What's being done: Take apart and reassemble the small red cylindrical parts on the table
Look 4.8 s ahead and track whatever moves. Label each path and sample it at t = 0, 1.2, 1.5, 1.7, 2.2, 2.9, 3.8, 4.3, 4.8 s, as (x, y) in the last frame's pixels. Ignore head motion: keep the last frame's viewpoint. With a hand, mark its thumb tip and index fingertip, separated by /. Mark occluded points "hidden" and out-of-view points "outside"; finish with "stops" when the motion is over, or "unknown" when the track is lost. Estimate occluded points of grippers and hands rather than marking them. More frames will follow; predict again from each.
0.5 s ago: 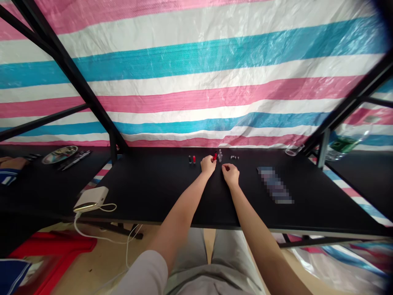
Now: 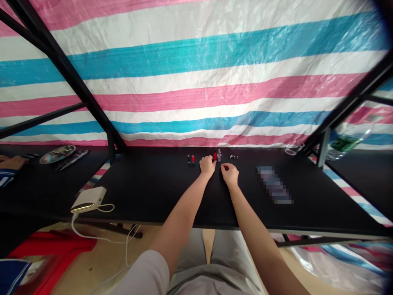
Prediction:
red cylindrical cap: (193, 158) (201, 166) (202, 168) (203, 167) (202, 166) (198, 165) (201, 167) (212, 163) (215, 162)
small clear barrel: (193, 162) (197, 166) (206, 169) (207, 168) (207, 168) (206, 167) (220, 162) stops
left hand: (215, 161)/(213, 160) (199, 162)/(198, 165) (199, 165)/(199, 167) (203, 167)/(202, 166) (204, 167)/(204, 168) (202, 166)/(201, 167) (204, 167)/(203, 169) (214, 166)/(213, 166) (215, 165)/(214, 164)
right hand: (223, 166)/(221, 167) (213, 168)/(213, 164) (207, 171)/(205, 169) (208, 170)/(206, 169) (209, 170)/(206, 169) (211, 169)/(209, 167) (220, 164)/(220, 164) (222, 166)/(222, 166) (226, 167)/(225, 164)

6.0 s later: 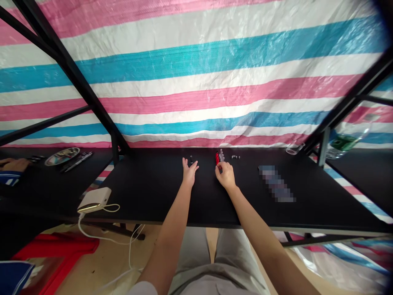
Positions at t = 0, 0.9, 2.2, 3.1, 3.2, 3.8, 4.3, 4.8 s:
black cylindrical cap: (191, 159) (202, 164) (202, 165) (217, 165) (218, 165) (216, 165) (207, 165) (208, 165)
small clear barrel: (191, 163) (208, 165) (211, 165) (223, 164) (223, 164) (223, 165) (214, 164) (213, 164)
left hand: (197, 162)/(183, 156) (205, 165)/(204, 164) (204, 164)/(202, 164) (218, 168)/(217, 167) (219, 168)/(217, 167) (216, 168)/(217, 164) (208, 166)/(208, 164) (207, 166)/(207, 164)

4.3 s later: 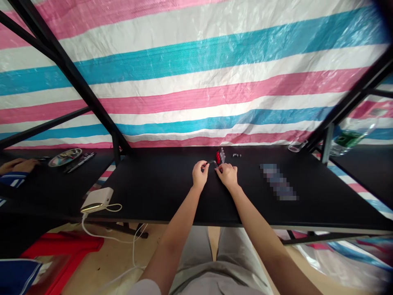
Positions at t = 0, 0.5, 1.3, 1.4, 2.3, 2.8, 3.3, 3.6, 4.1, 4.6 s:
red cylindrical cap: (219, 160) (219, 160) (219, 160) (219, 160) (219, 160) (219, 160) (219, 160) (219, 160) (218, 160) (208, 164)
black cylindrical cap: (208, 164) (209, 164) (209, 165) (209, 165) (193, 158) stops
small clear barrel: (215, 163) (214, 163) (213, 167) (213, 167) hidden hidden hidden (191, 161) stops
left hand: (209, 165)/(209, 163) (208, 165)/(208, 163) (212, 166)/(209, 162) (212, 166)/(209, 162) (195, 160)/(194, 160) (192, 162)/(191, 162) (196, 164)/(193, 166) (215, 171)/(215, 160) (215, 163)/(217, 162) (205, 165)/(204, 164)
right hand: (217, 168)/(220, 171) (218, 168)/(219, 170) (214, 169)/(215, 169) (213, 169)/(214, 170) (215, 169)/(213, 168) (215, 169)/(213, 168) (217, 168)/(215, 167) (223, 164)/(221, 163) (226, 164)/(225, 163) (221, 168)/(220, 163)

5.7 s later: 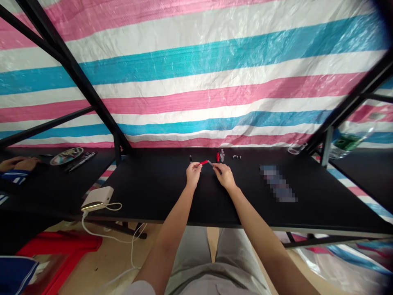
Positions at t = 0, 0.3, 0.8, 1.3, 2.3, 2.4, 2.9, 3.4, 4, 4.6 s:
red cylindrical cap: (218, 157) (218, 157) (218, 157) (218, 157) (218, 157) (218, 157) (218, 157) (218, 157) (214, 161) (209, 164)
red cylindrical cap: (204, 163) (204, 162) (211, 164) (211, 167) (209, 160) (206, 160) (199, 157) stops
small clear barrel: (211, 163) (210, 164) (215, 167) (213, 166) (210, 163) (207, 164) (199, 161) stops
left hand: (202, 165)/(200, 164) (202, 165)/(200, 161) (209, 171)/(209, 161) (209, 170)/(210, 164) (193, 162)/(191, 162) (195, 162)/(193, 162) (197, 161)/(195, 161) (194, 164)/(192, 164) (218, 164)/(219, 153) (209, 166)/(208, 165)
right hand: (215, 169)/(212, 165) (215, 169)/(211, 166) (215, 168)/(215, 163) (214, 170)/(212, 166) (210, 164)/(210, 164) (207, 163)/(207, 163) (199, 161)/(200, 161) (204, 163)/(204, 163) (223, 165)/(222, 163) (218, 166)/(219, 161)

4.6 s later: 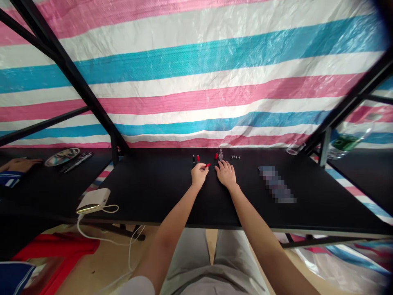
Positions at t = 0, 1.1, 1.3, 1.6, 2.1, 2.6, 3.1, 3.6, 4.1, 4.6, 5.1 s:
red cylindrical cap: (208, 166) (202, 163) (205, 162) (209, 166) (210, 164) (203, 159) stops
red cylindrical cap: (217, 156) (217, 156) (217, 156) (217, 156) (217, 156) (217, 156) (217, 156) (217, 156) (214, 161) (211, 166) (205, 165)
small clear barrel: (220, 160) (210, 165) (211, 167) (213, 169) (210, 168) (203, 163) stops
left hand: (208, 168)/(207, 167) (200, 165)/(199, 162) (204, 168)/(203, 160) (207, 170)/(206, 161) (201, 167)/(201, 163) (195, 167)/(195, 164) (195, 166)/(194, 163) (217, 168)/(216, 155) (216, 159)/(219, 159) (209, 167)/(209, 166) (203, 166)/(203, 165)
right hand: (216, 167)/(218, 162) (214, 168)/(211, 166) (213, 169)/(211, 166) (213, 169)/(212, 164) (210, 167)/(210, 166) (202, 163)/(203, 164) (201, 163)/(203, 162) (227, 162)/(225, 160) (225, 164)/(222, 161) (215, 165)/(217, 159) (216, 166)/(217, 161)

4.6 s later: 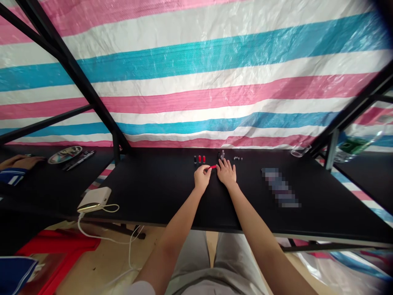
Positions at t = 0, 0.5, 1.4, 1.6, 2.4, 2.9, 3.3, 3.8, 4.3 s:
red cylindrical cap: (213, 167) (207, 166) (204, 165) (204, 165) (210, 165) (208, 159) stops
black cylindrical cap: (220, 155) (220, 155) (220, 155) (220, 155) (220, 155) (220, 155) (218, 157) (216, 159) (213, 162)
small clear barrel: (223, 158) (222, 159) (211, 164) (211, 165) (209, 164) stops
small clear barrel: (223, 152) (223, 152) (223, 152) (223, 152) (223, 152) (223, 152) (223, 152) (221, 154) (218, 162)
left hand: (211, 168)/(211, 167) (205, 167)/(204, 166) (202, 166)/(201, 165) (202, 166)/(201, 164) (206, 169)/(206, 162) (201, 168)/(200, 164) (200, 168)/(201, 165) (200, 168)/(200, 165) (207, 170)/(206, 160)
right hand: (217, 166)/(219, 160) (218, 167)/(219, 162) (216, 167)/(214, 166) (216, 168)/(213, 167) (212, 168)/(211, 166) (208, 163)/(209, 164) (212, 162)/(214, 162) (216, 158)/(220, 156) (214, 163)/(215, 164)

